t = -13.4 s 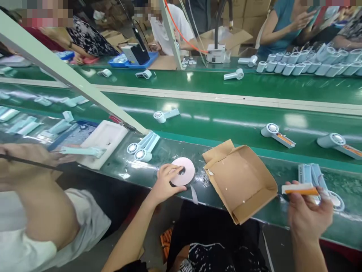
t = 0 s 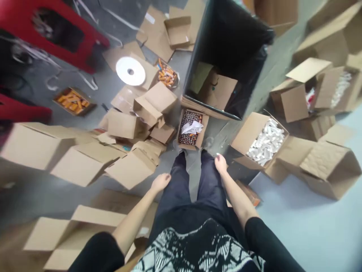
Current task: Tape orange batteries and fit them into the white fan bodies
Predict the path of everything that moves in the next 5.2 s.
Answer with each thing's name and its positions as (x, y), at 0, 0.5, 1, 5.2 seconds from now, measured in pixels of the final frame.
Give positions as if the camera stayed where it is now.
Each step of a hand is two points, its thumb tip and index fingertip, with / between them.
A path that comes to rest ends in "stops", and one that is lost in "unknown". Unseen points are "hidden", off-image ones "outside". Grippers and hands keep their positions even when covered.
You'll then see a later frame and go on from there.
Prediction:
large carton of batteries: (192, 128) (187, 122) (190, 132) hidden
crumpled white paper: (192, 128) (150, 119) (169, 97) hidden
left hand: (172, 174)/(171, 175) (187, 149)/(185, 151) unknown
right hand: (213, 156)/(214, 153) (180, 126)/(181, 121) (194, 120)/(192, 114) unknown

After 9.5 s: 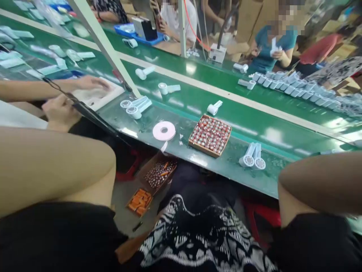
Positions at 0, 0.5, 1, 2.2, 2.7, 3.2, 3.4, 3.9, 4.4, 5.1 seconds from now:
white fan body: (214, 108) (214, 108) (222, 101) (250, 156) stops
white fan body: (169, 88) (169, 88) (179, 84) (242, 148) stops
white fan body: (145, 73) (145, 73) (145, 73) (145, 73) (155, 73) (232, 120) (244, 127) (242, 137) (233, 136) (233, 136)

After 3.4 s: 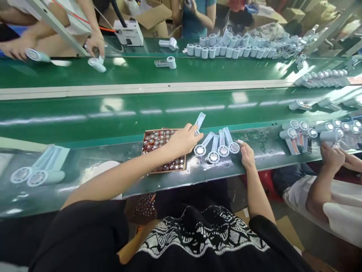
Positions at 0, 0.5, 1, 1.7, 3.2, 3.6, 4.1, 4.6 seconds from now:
white tape roll: (105, 171) (105, 171) (108, 171) (108, 192) (152, 179) (148, 175) (148, 177) (118, 175)
white fan body: (198, 125) (199, 139) (185, 150) stops
orange battery: hidden hidden hidden hidden (163, 175) (162, 171) (209, 137) (230, 147)
left hand: (194, 142)/(199, 138) (197, 162)/(205, 148) (109, 186)/(108, 173) (126, 197)/(114, 194) (145, 194)/(152, 182) (146, 190)/(147, 179) (146, 189)/(142, 182) (59, 164)/(53, 164)

